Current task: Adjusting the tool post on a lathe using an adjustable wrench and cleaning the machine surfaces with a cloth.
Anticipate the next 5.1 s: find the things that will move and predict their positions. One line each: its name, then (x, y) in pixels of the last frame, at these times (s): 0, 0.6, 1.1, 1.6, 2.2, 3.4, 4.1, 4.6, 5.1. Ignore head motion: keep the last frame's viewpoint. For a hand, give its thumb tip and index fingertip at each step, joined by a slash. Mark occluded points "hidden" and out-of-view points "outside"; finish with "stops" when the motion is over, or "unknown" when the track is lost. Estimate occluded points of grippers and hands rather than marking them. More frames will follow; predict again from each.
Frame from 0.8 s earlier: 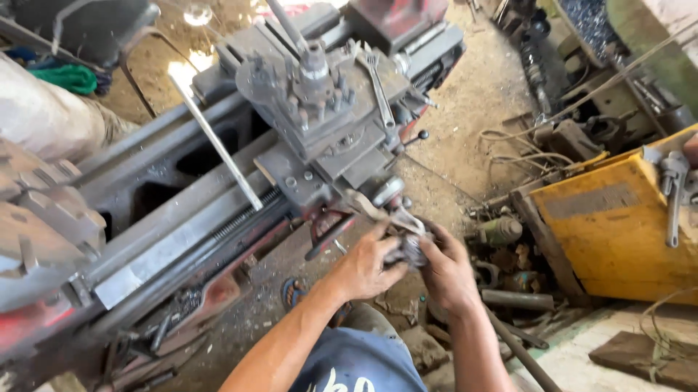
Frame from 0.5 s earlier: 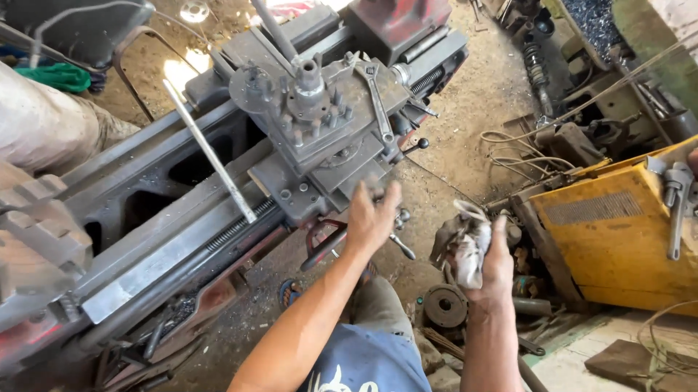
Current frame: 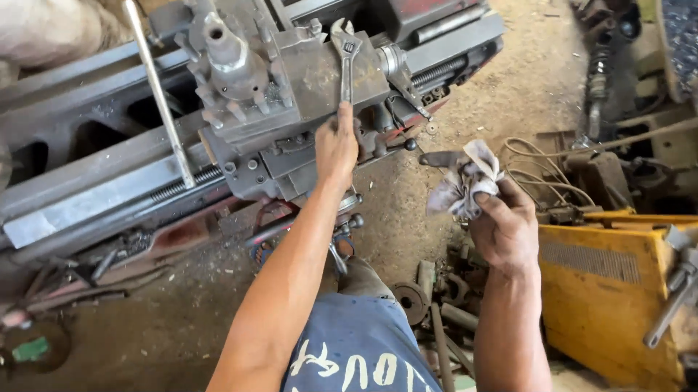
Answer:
grey-white cleaning cloth: (465, 182) (312, 89) (362, 51) (417, 51) (334, 91) (281, 114) stops
silver adjustable wrench: (347, 74) (276, 203) (273, 228) (357, 87) hidden (315, 139) (315, 139) (315, 139) hidden
steel T-handle chuck key: (160, 96) (160, 96) (160, 96) (160, 96) (160, 96) (160, 96) (165, 93) outside outside
left hand: (343, 107)/(353, 133) (273, 263)/(295, 290) (272, 280)/(290, 305) (348, 115)/(357, 141) (324, 130)/(339, 140) outside outside outside outside
right hand: (472, 189)/(478, 170) (331, 104)/(319, 84) (385, 69)/(374, 56) (440, 46)/(437, 42) (346, 80)/(361, 73) (160, 155)/(173, 143) (155, 95)/(175, 94) (8, 127)/(31, 133) outside

